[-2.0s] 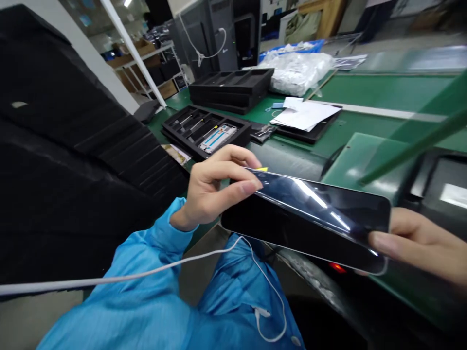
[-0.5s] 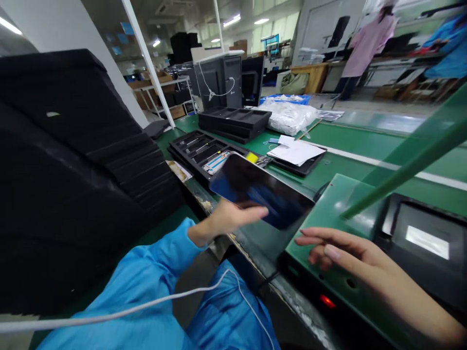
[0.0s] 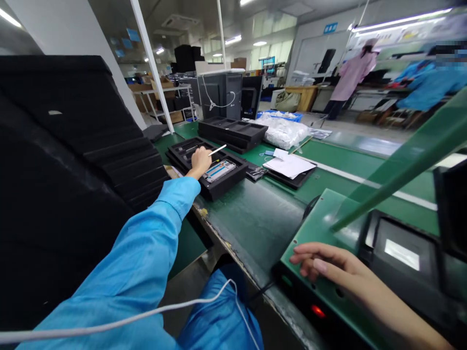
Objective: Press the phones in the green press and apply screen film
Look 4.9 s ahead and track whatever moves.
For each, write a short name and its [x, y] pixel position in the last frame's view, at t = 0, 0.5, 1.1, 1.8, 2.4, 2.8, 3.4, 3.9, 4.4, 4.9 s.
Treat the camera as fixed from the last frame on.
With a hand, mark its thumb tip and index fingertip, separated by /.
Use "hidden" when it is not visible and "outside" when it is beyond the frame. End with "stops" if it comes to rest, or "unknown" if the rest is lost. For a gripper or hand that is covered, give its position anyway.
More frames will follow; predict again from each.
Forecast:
black phone with yellow film tab: [214, 152] [200, 155] [196, 153] hidden hidden hidden hidden hidden hidden hidden
left hand: [210, 155]/[212, 157] [207, 159]/[206, 162] [285, 222]/[275, 228] [287, 214]/[277, 219] [287, 214]/[277, 218] [288, 218]/[276, 221] stops
right hand: [309, 258]/[293, 252] [306, 262]/[290, 254] outside outside outside outside outside outside outside unknown

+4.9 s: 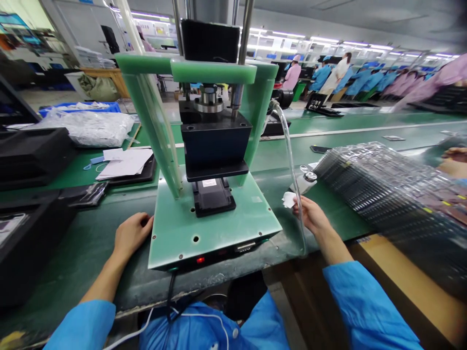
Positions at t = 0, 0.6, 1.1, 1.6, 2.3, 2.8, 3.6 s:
small white wipe: [289, 199] [330, 170] [308, 173] [307, 173] [305, 172] [312, 173] [312, 173]
right hand: [292, 197]/[292, 201] [326, 170]/[325, 175] [309, 178]/[308, 179] [309, 181]/[306, 177] [308, 179]/[307, 177] [271, 191]/[269, 189] [259, 190]/[257, 186]

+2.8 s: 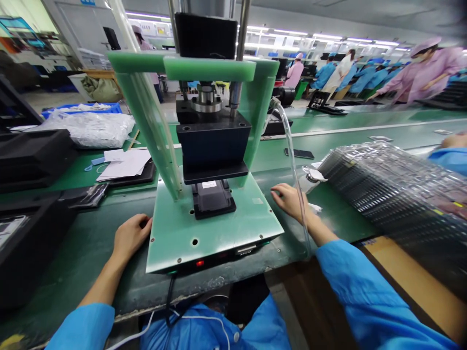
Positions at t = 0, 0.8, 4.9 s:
black phone with yellow film tab: [298, 153] [298, 153] [212, 183]
left hand: [153, 219]/[151, 227] [150, 221]/[151, 226] [163, 233]/[162, 236]
right hand: [273, 192]/[271, 190] [260, 191]/[259, 187] [212, 184]/[221, 189]

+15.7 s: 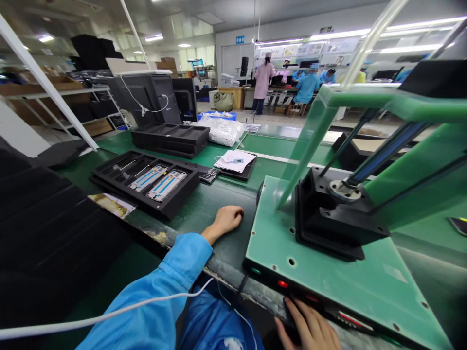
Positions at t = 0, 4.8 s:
black phone with yellow film tab: [460, 227] outside
left hand: [239, 215]/[244, 215] [235, 206]/[241, 206]
right hand: [284, 312]/[290, 299] outside/[454, 337]

